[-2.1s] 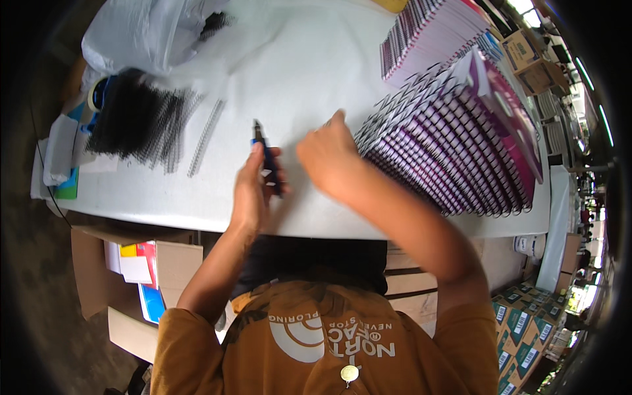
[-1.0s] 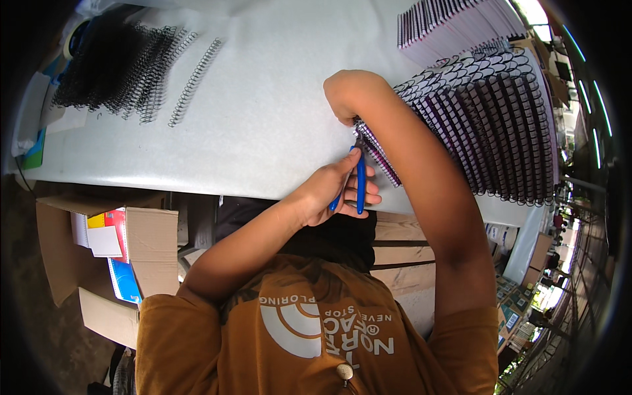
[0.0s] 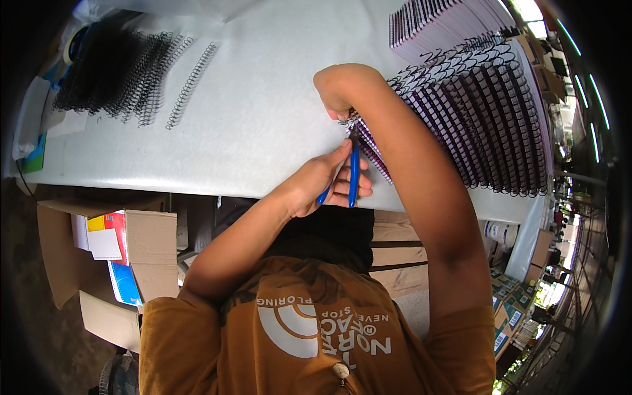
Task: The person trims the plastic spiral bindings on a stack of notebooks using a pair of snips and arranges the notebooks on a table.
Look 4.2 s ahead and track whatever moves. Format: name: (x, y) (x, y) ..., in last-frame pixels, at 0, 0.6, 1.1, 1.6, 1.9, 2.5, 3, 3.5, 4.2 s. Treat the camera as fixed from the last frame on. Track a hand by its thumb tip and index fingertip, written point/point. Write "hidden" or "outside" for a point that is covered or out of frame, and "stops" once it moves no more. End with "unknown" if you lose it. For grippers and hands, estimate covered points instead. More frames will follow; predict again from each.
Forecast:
blue-handled snips: (349, 166) (352, 159) (352, 159) (360, 163) (362, 162) (365, 153) (369, 156) (370, 150) (381, 148)
left hand: (344, 137)/(364, 169) (346, 134)/(367, 163) (345, 134)/(366, 167) (351, 135)/(375, 165) (352, 132)/(376, 165) (348, 127)/(381, 159) (357, 131)/(382, 169) (362, 122)/(385, 163) (365, 112)/(393, 153)
right hand: (350, 116)/(340, 115) (360, 107)/(350, 109) (357, 102)/(353, 99) (361, 110)/(359, 104) (363, 106)/(358, 103) (366, 102)/(356, 101) (381, 101)/(367, 98) (384, 90)/(368, 93) (388, 92)/(369, 89)

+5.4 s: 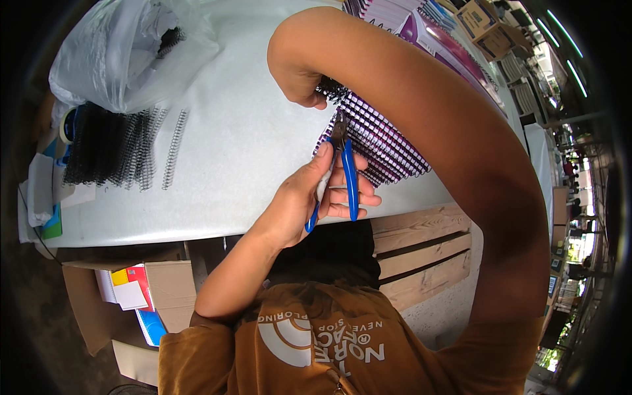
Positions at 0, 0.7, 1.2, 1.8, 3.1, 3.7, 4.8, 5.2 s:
blue-handled snips: (338, 163) (340, 153) (351, 151) (348, 144) (366, 133) (372, 141) (399, 134) (403, 138)
bunch of black coil offcuts: (331, 90) (335, 79) (338, 73) (340, 65) (352, 72) (344, 71) (317, 66) (306, 64)
left hand: (317, 140)/(362, 165) (312, 125)/(358, 154) (319, 126)/(372, 155) (317, 117)/(369, 149) (324, 109)/(374, 145) (320, 107)/(381, 139) (320, 97)/(385, 136) (315, 102)/(394, 141)
right hand: (322, 96)/(322, 90) (330, 87)/(330, 76) (328, 89)/(345, 78) (338, 81)/(339, 63) (346, 76)/(335, 61) (338, 68)/(327, 55) (316, 73)/(314, 58) (290, 57)/(307, 47)

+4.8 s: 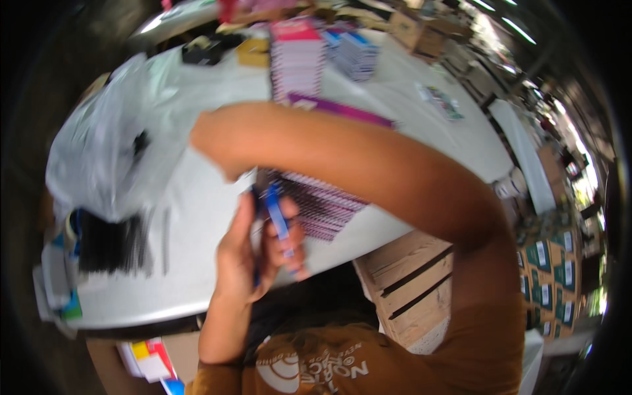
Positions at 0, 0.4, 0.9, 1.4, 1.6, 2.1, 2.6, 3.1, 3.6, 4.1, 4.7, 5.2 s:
blue-handled snips: (269, 212) (269, 214) (269, 201) (205, 201) (201, 212) (200, 219) stops
stack of purple spiral notebooks: (318, 188) (318, 188) (318, 188) (318, 188) (318, 188) (357, 183) (324, 181) (320, 165) stops
single purple spiral notebook: hidden hidden hidden hidden (294, 158) (294, 158) (305, 158) (313, 158) (284, 134) (212, 82) (374, 100) (344, 118)
bunch of black coil offcuts: (237, 161) (228, 164) (222, 160) (321, 14) (441, 88) (404, 131) (380, 159) (378, 179) (376, 185) (387, 195) (412, 190) (392, 200)
left hand: (233, 195)/(289, 205) (230, 200)/(292, 208) (237, 188)/(299, 195) (219, 212)/(203, 203) (222, 213)/(206, 197) (302, 159)/(311, 145) (292, 174)/(294, 162) (253, 187)/(252, 174) (244, 175)/(243, 164) (162, 83)/(166, 73) (309, 61)/(310, 66) (279, 80)/(276, 85)
right hand: (237, 169)/(233, 157) (216, 163)/(227, 149) (201, 157)/(217, 146) outside/(280, 6) (430, 64)/(423, 73) (413, 166)/(405, 166) (387, 154)/(382, 150) (372, 172)/(374, 166) (371, 183)/(374, 180) (386, 182)/(385, 184) (406, 185)/(403, 170) (378, 190)/(385, 164)

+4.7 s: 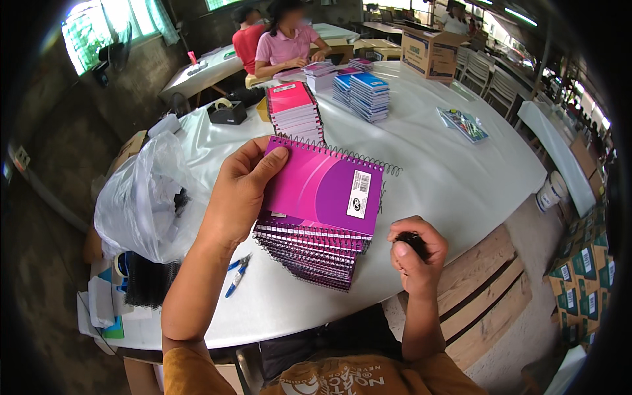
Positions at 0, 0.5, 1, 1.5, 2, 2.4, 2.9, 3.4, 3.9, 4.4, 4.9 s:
blue-handled snips: (237, 272) (237, 272) (237, 272) (237, 272) (239, 268) (240, 266) (242, 263) (239, 265) (251, 287) (256, 261) (258, 266)
stack of purple spiral notebooks: (314, 242) (314, 242) (314, 242) (314, 242) (314, 242) (314, 242) (314, 242) (314, 242) (317, 231) (320, 229) (322, 228)
single purple spiral notebook: (322, 188) (316, 197) (321, 204) (308, 200) stops
bunch of black coil offcuts: (411, 245) (388, 257) (389, 262) (354, 329) (226, 264) (202, 235) (182, 207) stops
left hand: (282, 147)/(290, 146) (269, 162)/(271, 164) (278, 171)/(279, 165) (198, 224)/(204, 215) (252, 273)/(244, 259) (248, 273)/(243, 261) (245, 277)/(242, 259) (244, 273)/(228, 262) (232, 271)/(285, 269) (267, 264)/(283, 264) (269, 272)/(279, 268)
right hand: (396, 245)/(394, 230) (366, 254)/(370, 228) (366, 259)/(372, 231) (329, 334)/(321, 308) (201, 258)/(199, 253) (161, 191)/(175, 190) outside outside (306, 235)/(304, 220) (305, 243)/(306, 225) (303, 247)/(305, 228)

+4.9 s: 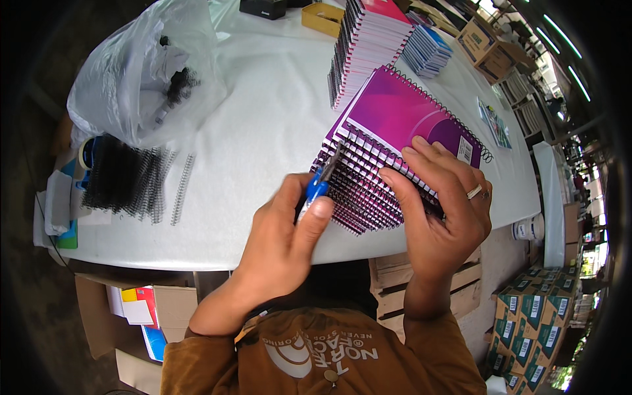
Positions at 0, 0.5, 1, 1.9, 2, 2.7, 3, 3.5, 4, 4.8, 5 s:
blue-handled snips: (320, 183) (305, 178) (311, 184) (316, 197) (309, 213) (315, 195) (320, 211) (305, 211) (315, 197) (308, 214) (309, 205)
left hand: (321, 195)/(319, 191) (282, 181)/(326, 207) (321, 203)/(317, 185) (299, 200)/(327, 203) (280, 193)/(337, 211) (318, 207)/(321, 201) (300, 200)/(331, 215) (278, 192)/(327, 216) (306, 203)/(312, 203) (291, 200)/(327, 218) (302, 207)/(314, 205)
right hand: (382, 175)/(406, 153) (383, 178)/(406, 148) (382, 186)/(407, 146) (379, 198)/(407, 139) (380, 198)/(407, 138) (384, 201)/(409, 138) stops

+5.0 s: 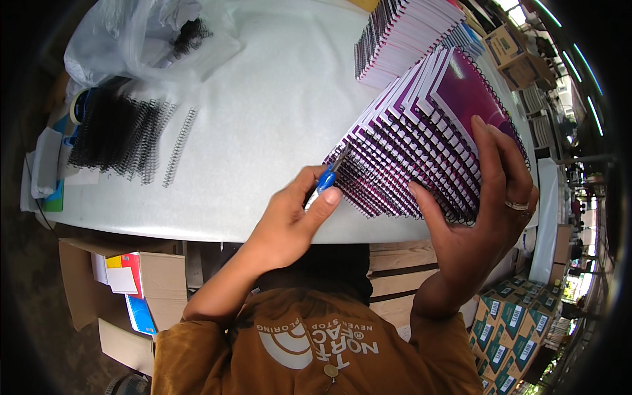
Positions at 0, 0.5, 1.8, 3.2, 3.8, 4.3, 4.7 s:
blue-handled snips: (326, 178) (323, 191) (319, 179) (315, 195) stops
stack of purple spiral notebooks: (430, 143) hidden (430, 140) (411, 144) (411, 148) (416, 145) (416, 149)
left hand: (327, 180)/(336, 179) (311, 174)/(347, 190) (328, 187)/(321, 182) (309, 178)/(329, 198) (306, 178)/(334, 202) (298, 178)/(336, 202) (316, 190)/(326, 202)

